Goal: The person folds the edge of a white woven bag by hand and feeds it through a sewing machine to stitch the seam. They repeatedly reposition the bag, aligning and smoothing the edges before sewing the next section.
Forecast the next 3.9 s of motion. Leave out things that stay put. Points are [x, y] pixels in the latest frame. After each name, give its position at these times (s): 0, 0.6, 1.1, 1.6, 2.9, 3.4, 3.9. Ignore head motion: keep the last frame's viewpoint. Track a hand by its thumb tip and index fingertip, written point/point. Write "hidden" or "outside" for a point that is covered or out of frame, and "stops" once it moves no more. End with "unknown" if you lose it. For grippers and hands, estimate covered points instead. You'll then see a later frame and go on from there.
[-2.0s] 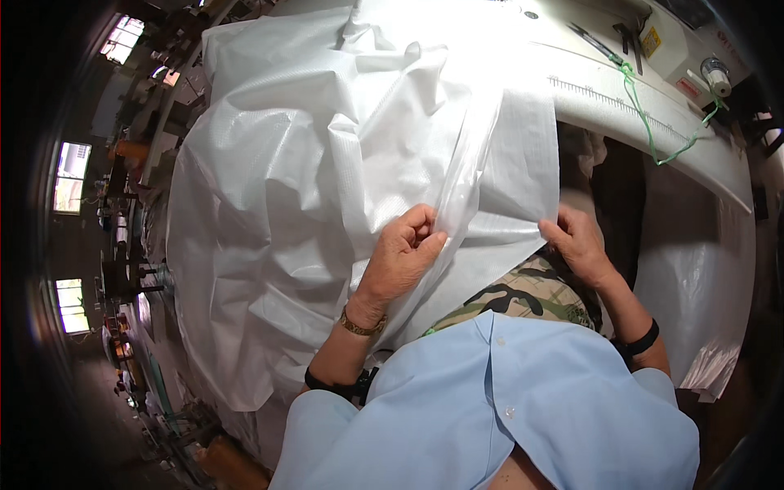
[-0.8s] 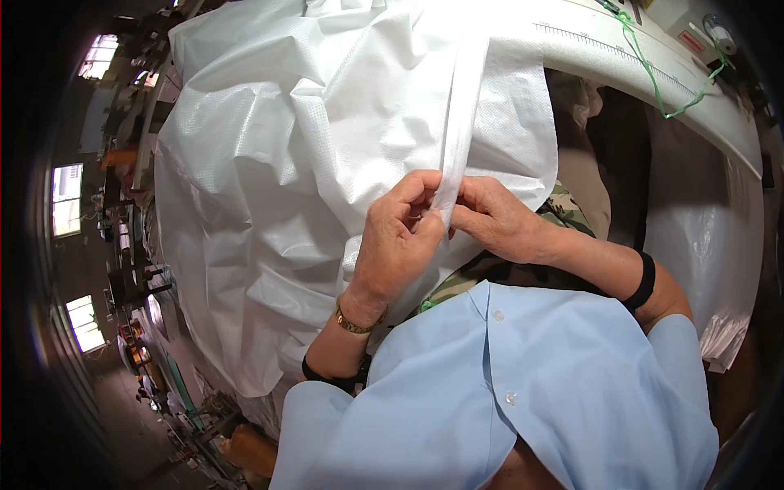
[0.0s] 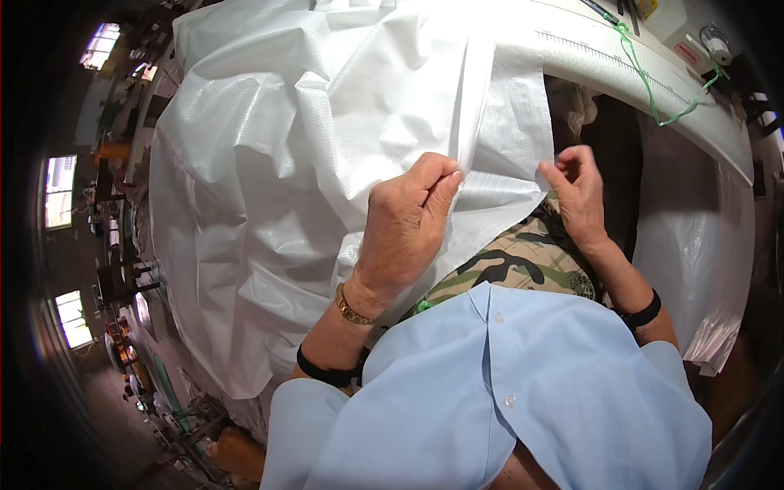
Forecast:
white woven bag: [318, 165] [308, 164] [288, 92] [292, 127] [280, 161] [286, 155] [297, 150]
left hand: [458, 176]/[457, 180] [469, 192]/[468, 191] [356, 133]/[351, 140] [426, 197]/[426, 192] [422, 165]/[415, 153] [408, 171]/[405, 139] [410, 172]/[424, 146]
right hand: [550, 159]/[566, 160] [483, 229]/[491, 220] [430, 83]/[436, 75] [431, 178]/[418, 165] [467, 70]/[474, 54] [474, 42]/[480, 17] [475, 15]/outside

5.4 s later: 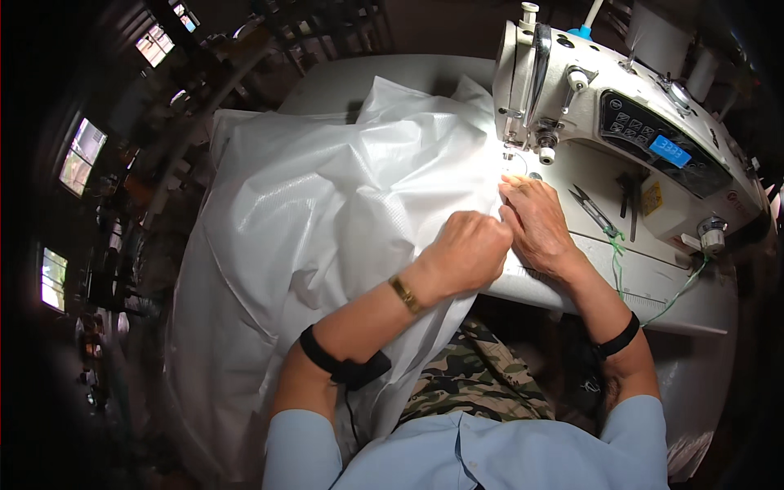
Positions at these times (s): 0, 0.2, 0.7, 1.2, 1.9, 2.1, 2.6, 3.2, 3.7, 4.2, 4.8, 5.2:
white woven bag: [325, 239] [306, 242] [329, 285] [332, 299] [331, 316] [326, 317] [338, 301] [344, 312] [329, 329] [316, 350] [312, 350] [308, 341]
left hand: [496, 245]/[486, 247] [502, 199]/[492, 199] [420, 379]/[411, 355] [376, 416]/[380, 409] [415, 387]/[420, 378] [419, 382]/[417, 362] [417, 349]/[415, 341] [430, 363]/[442, 350] [431, 358]/[432, 366] [456, 368]/[449, 368] [445, 383]/[443, 385] [400, 372]/[399, 374]
right hand: [500, 212]/[503, 187] [508, 202]/[505, 192] [519, 201]/[524, 191] [514, 357]/[527, 362] [439, 378]/[438, 385] [436, 377]/[436, 386] [420, 366]/[417, 370] [455, 361]/[454, 333] [515, 341]/[529, 325] [465, 403]/[476, 401] [431, 425]/[436, 428] [459, 368]/[469, 347]

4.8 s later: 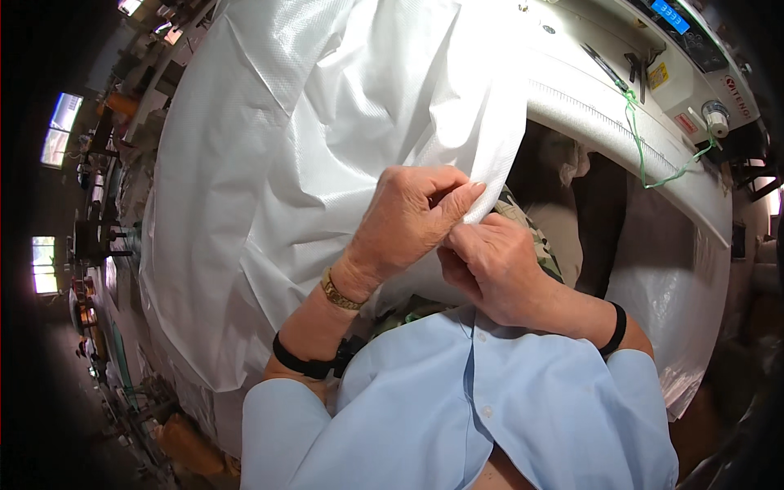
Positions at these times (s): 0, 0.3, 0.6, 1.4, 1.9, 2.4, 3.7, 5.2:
white woven bag: [312, 153] [309, 138] [333, 25] [290, 153] [294, 190] [293, 170] [342, 91] [316, 60]
left hand: [472, 189]/[467, 199] [417, 178]/[414, 185] [413, 99]/[411, 89] [428, 198]/[429, 193] [426, 202]/[428, 184] [428, 189]/[429, 182] [461, 204]/[464, 203] [516, 42]/[507, 33]
right hand: [450, 261]/[459, 258] [484, 181]/[493, 159] [343, 145]/[332, 145] [457, 158]/[461, 151] [461, 171]/[456, 157] [459, 165]/[466, 153] [491, 71]/[513, 49] [522, 48]/[522, 32]

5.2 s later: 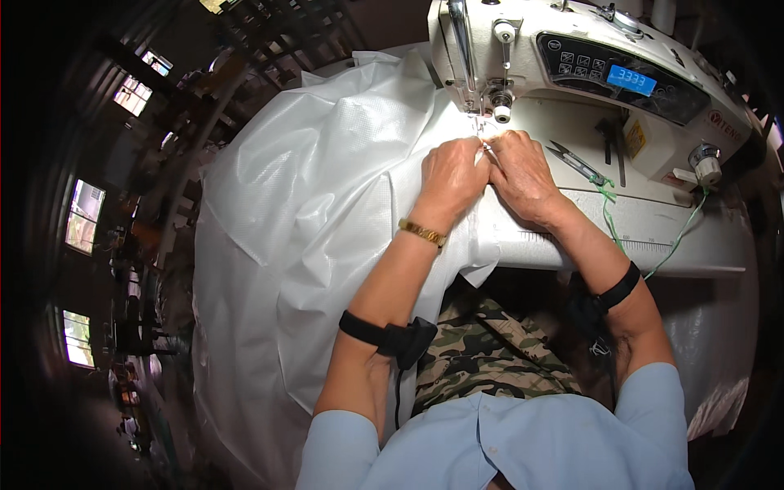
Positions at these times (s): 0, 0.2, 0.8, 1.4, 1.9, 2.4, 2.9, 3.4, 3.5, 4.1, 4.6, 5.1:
white woven bag: [312, 233] [323, 249] [336, 262] [338, 281] [329, 276] [323, 287] [326, 280] [326, 256] [324, 262] [323, 281] [305, 307] [302, 314]
left hand: [485, 162]/[476, 151] [498, 260]/[478, 208] [400, 350]/[395, 350] [302, 390]/[301, 389] [270, 342]/[268, 347] [421, 320]/[415, 319] [394, 301]/[395, 302] [413, 283]/[411, 282] [419, 291]/[415, 290] [435, 297]/[437, 303] [454, 299]/[460, 290] [448, 280]/[458, 288]
right hand: [492, 165]/[490, 145] [496, 161]/[492, 135] [482, 263]/[491, 271] [464, 280]/[435, 270] [438, 329]/[428, 342] [404, 373]/[408, 370] [459, 276]/[467, 255] [365, 291]/[356, 284] [373, 307]/[364, 305] [513, 267]/[511, 261] [459, 299]/[458, 290] [459, 299]/[453, 293]

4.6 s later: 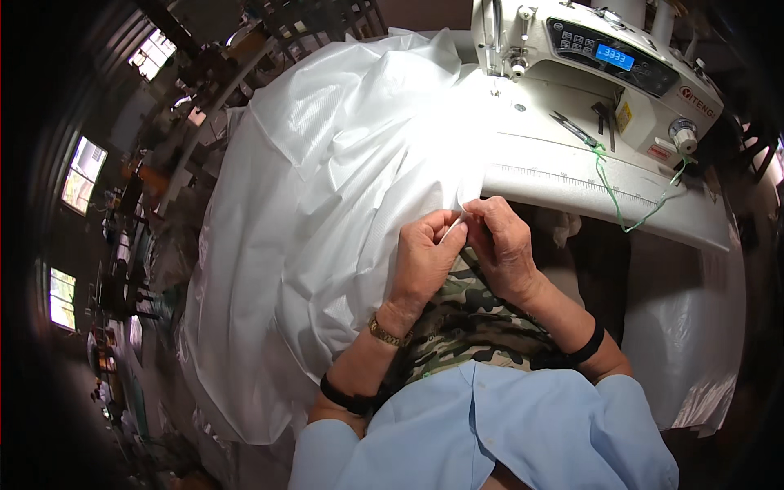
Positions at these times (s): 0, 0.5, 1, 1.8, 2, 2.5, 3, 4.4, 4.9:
white woven bag: [318, 220] [314, 228] [299, 196] [325, 219] [330, 232] [341, 239] [340, 238] stops
left hand: [462, 228]/[467, 226] [459, 205]/[467, 215] [428, 163]/[426, 156] [460, 256]/[465, 247] [466, 262]/[466, 257] [495, 275]/[506, 254] [469, 254]/[476, 249] [464, 234]/[476, 239] [464, 236]/[472, 233]
right hand: [468, 226]/[469, 211] [467, 230]/[463, 217] [428, 188]/[434, 181] [497, 227]/[490, 214] [487, 241]/[479, 235] [495, 244]/[488, 237] [492, 243]/[483, 236] [485, 231]/[472, 220] [479, 234]/[466, 223]

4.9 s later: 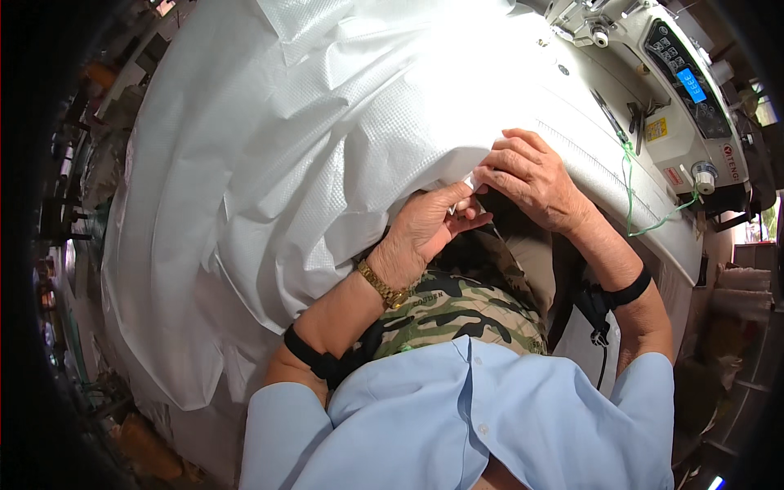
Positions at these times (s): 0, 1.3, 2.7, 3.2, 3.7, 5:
white woven bag: [300, 147] [286, 161] [315, 111] [302, 96] [291, 89] [353, 75]
left hand: [470, 183]/[478, 181] [471, 178]/[479, 196] [469, 183]/[484, 162] [478, 205]/[482, 197] [474, 189]/[486, 184] [492, 201]/[499, 200]
right hand: [491, 186]/[481, 169] [492, 189]/[490, 179] [486, 192]/[495, 189] [510, 153]/[505, 142] [492, 159]/[501, 147] [522, 91]/[539, 80]

